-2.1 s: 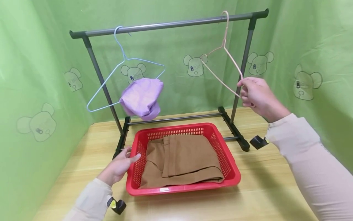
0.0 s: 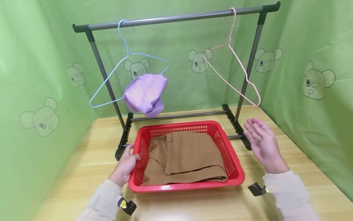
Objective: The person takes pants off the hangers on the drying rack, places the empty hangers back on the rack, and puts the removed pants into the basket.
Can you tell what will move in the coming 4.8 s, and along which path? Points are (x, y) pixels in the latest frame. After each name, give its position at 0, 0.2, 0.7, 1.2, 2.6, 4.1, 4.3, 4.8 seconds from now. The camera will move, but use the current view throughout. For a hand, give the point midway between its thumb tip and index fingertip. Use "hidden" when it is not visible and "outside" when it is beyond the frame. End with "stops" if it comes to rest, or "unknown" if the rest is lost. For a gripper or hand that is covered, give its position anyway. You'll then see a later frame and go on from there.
blue wire hanger: (129, 72) (129, 72) (129, 72) (129, 72) (129, 74) (125, 69) stops
purple pants: (145, 95) (145, 95) (145, 95) (145, 95) (145, 94) (142, 89) stops
left hand: (147, 150) (147, 149) (147, 149) (121, 125) (120, 90) (115, 87) stops
right hand: (261, 120) (258, 125) (242, 135) (234, 140) stops

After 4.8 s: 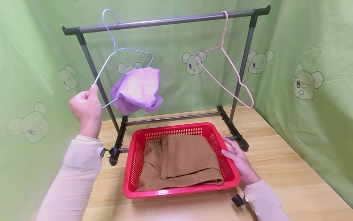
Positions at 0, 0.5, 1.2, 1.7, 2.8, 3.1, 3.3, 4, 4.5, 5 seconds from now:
blue wire hanger: (117, 69) (115, 72) (120, 83) (122, 86) (129, 87) (130, 87) (131, 88) (136, 90) stops
purple pants: (137, 90) (135, 91) (139, 101) (140, 103) (146, 106) (148, 106) (149, 106) (153, 109) stops
left hand: (107, 91) (105, 95) (108, 102) (110, 105) (116, 107) (116, 107) (117, 107) (122, 108) stops
right hand: (230, 142) (230, 142) (233, 140) (236, 130) (206, 112) (198, 111) (195, 111) (179, 106) (172, 106) (170, 108)

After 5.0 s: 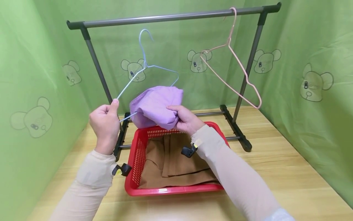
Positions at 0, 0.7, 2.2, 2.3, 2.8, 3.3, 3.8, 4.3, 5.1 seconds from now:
blue wire hanger: (143, 88) (146, 89) (140, 90) (139, 90) (137, 91) (134, 90) (136, 92) (136, 91) (128, 90)
purple pants: (157, 107) (158, 105) (155, 92) (155, 92) (155, 92) (156, 92) (157, 92) (157, 92) (159, 98)
right hand: (174, 107) (177, 103) (181, 92) (181, 93) (183, 94) stops

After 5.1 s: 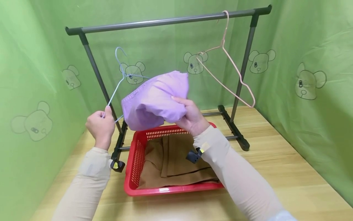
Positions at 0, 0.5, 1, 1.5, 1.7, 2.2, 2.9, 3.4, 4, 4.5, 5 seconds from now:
purple pants: (155, 101) (154, 104) (155, 111) (157, 115) (157, 117) (156, 124) (160, 131) (165, 134) (170, 138) (171, 140) (173, 141)
right hand: (180, 96) (179, 99) (179, 105) (182, 108) (182, 110) (182, 118) (187, 124) (195, 127) (201, 131) unknown

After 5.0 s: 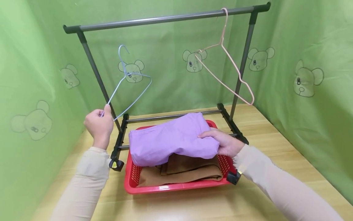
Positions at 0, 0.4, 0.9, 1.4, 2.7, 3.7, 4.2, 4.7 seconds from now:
purple pants: (173, 139) (175, 143) (177, 147) (178, 149) (179, 154) stops
right hand: (205, 135) (208, 138) (211, 133) (208, 142) (207, 152) (211, 146) (215, 141) (222, 134)

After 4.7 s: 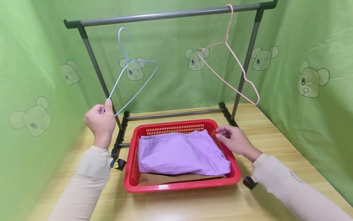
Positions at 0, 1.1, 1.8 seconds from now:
blue wire hanger: (129, 82) (125, 68) (130, 72)
left hand: (120, 105) (119, 91) (125, 89)
right hand: (224, 134) (232, 132) (230, 136)

